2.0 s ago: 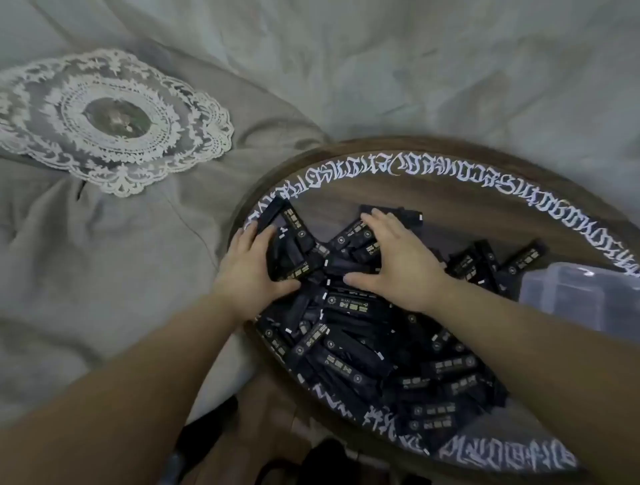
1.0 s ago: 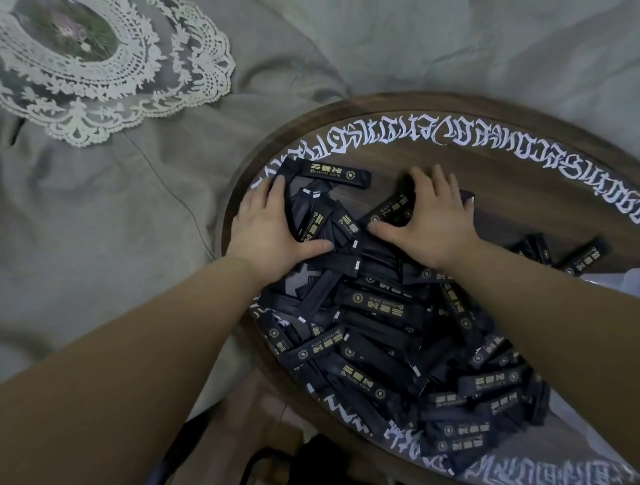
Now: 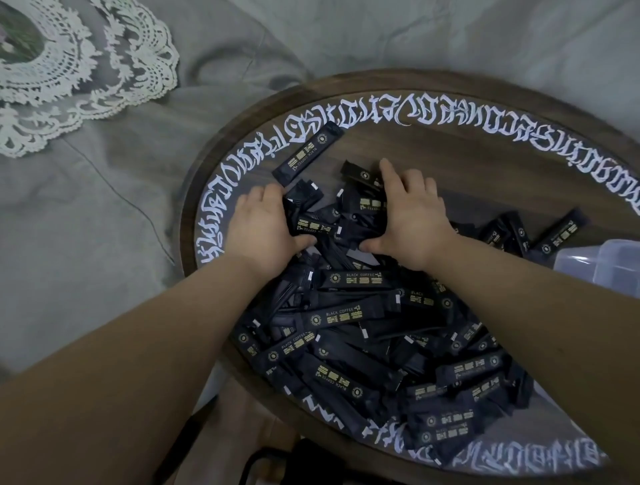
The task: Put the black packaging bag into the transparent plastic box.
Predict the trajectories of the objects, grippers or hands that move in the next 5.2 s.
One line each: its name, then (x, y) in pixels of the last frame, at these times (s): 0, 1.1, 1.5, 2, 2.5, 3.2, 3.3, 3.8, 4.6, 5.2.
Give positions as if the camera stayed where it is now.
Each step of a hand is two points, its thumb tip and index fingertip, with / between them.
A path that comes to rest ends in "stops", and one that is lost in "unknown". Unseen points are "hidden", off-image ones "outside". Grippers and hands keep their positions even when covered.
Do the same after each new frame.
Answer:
bunch of black sachets: (338, 215) (450, 77) outside outside (609, 330) (609, 303) stops
bunch of black sachets: hidden hidden hidden hidden hidden hidden hidden (364, 217) (312, 221) (306, 226)
left hand: (314, 235)/(280, 189) (404, 85)/(377, 36) outside outside outside outside (609, 274)/(602, 246) (345, 194)/(323, 159) (285, 218)/(264, 216) (299, 244)/(262, 218)
right hand: (356, 243)/(382, 154) (484, 77)/(506, 40) outside outside outside outside outside (404, 218)/(414, 180) (336, 246)/(342, 191) (344, 244)/(344, 217)

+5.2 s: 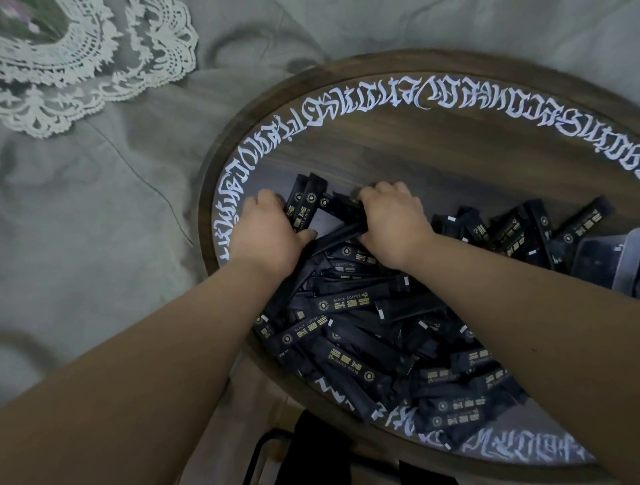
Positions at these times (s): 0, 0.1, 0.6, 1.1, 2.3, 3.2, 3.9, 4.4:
transparent plastic box: (612, 263) (612, 263) (612, 263) (612, 263) (612, 263) (558, 295) (494, 238) (478, 244)
bunch of black sachets: (615, 268) (615, 268) (615, 268) (615, 268) (615, 268) (615, 268) (531, 257) (496, 258)
bunch of black sachets: (322, 210) (321, 209) (345, 182) (334, 218) (496, 136) outside hidden hidden
left hand: (315, 228)/(278, 201) (314, 228)/(281, 199) (267, 193)/(258, 183) (315, 269)/(300, 245) (513, 161)/(491, 137) outside (608, 208)/(576, 213) (489, 291)/(431, 251)
right hand: (359, 229)/(360, 202) (360, 230)/(357, 204) (370, 199)/(376, 185) (363, 220)/(369, 205) (500, 193)/(503, 152) outside outside (597, 321)/outside

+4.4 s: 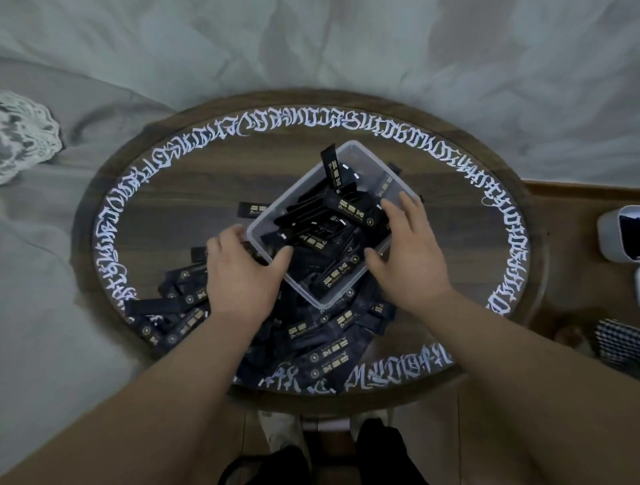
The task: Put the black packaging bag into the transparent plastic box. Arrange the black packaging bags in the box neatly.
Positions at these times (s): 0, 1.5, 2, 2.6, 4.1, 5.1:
transparent plastic box: (335, 224) (335, 184) (347, 205) (354, 221) (346, 198) (347, 212)
bunch of black sachets: (330, 228) (310, 179) (320, 194) (324, 195) (319, 199) (323, 206)
left hand: (287, 247)/(246, 231) (255, 216)/(254, 253) (277, 255)/(282, 229) (286, 264)/(284, 240) (276, 259)/(267, 232) (286, 264)/(271, 237)
right hand: (367, 246)/(385, 198) (336, 244)/(343, 198) (340, 268)/(358, 221) (335, 268)/(365, 221) (305, 294)/(315, 278) (345, 283)/(338, 276)

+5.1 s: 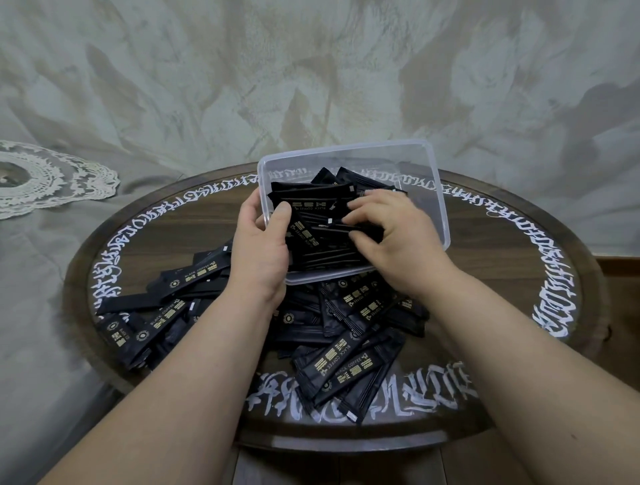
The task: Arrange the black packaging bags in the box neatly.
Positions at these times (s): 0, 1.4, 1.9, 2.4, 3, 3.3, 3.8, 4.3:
transparent plastic box: (352, 210) (342, 211) (330, 210) (328, 213) (339, 217) stops
bunch of black sachets: (330, 220) (322, 223) (305, 225) (315, 225) (318, 227) stops
left hand: (289, 203)/(276, 186) (271, 200)/(264, 193) (262, 200)/(251, 193) (261, 204)/(253, 195) (271, 207)/(262, 197) (287, 213)/(265, 200) (300, 224)/(272, 202) (300, 228)/(273, 202)
right hand: (352, 232)/(344, 221) (302, 241)/(307, 219) (320, 221)/(321, 213) (375, 228)/(365, 212) (336, 233)/(320, 200) (348, 236)/(350, 194) (352, 236)/(360, 203) (342, 241)/(326, 229)

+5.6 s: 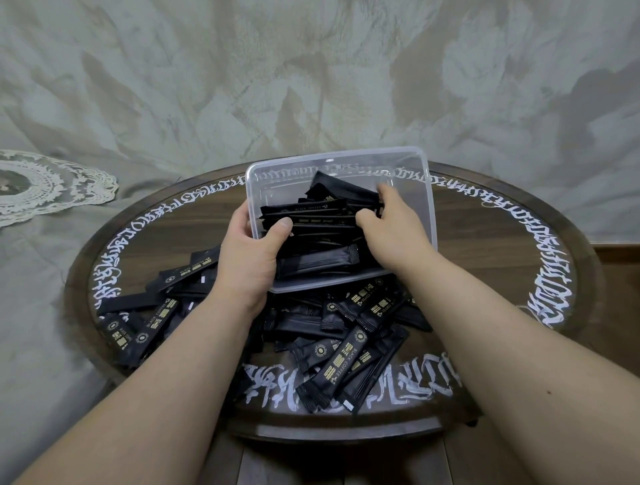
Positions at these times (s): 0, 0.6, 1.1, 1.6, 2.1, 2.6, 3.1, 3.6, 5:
left hand: (290, 221)/(272, 196) (291, 214)/(272, 196) (293, 213)/(274, 197) (287, 215)/(270, 197) (295, 215)/(271, 198) (296, 218)/(262, 198) (303, 222)/(268, 199) (289, 220)/(267, 202) (294, 219)/(270, 199)
right hand: (360, 211)/(370, 184) (338, 223)/(332, 199) (329, 233)/(317, 191) (348, 222)/(379, 196) (346, 215)/(377, 183) (396, 161)/(388, 172) (346, 215)/(366, 193) (362, 200)/(372, 189) (352, 203)/(328, 214)

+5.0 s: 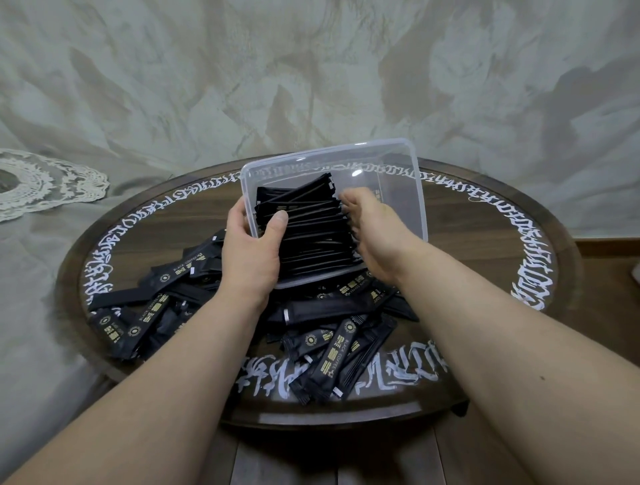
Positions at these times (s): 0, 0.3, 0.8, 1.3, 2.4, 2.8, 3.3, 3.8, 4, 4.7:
bunch of black sachets: (305, 225) (301, 223) (297, 223) (299, 223) (324, 216) (321, 216) (321, 218) (324, 216) (325, 216) (333, 214)
left hand: (284, 212)/(260, 194) (284, 210)/(263, 192) (277, 201)/(266, 191) (278, 203)/(267, 194) (289, 222)/(268, 193) (293, 234)/(269, 193) (294, 236)/(271, 192) (287, 240)/(271, 195) (289, 242)/(272, 196) (285, 235)/(269, 190)
right hand: (340, 196)/(317, 208) (303, 251)/(315, 167) (307, 261)/(280, 185) (301, 258)/(286, 177) (311, 223)/(381, 177) (333, 225)/(358, 192) (315, 240)/(354, 192) (309, 225)/(329, 208) (294, 244)/(322, 226) (308, 234)/(339, 208)

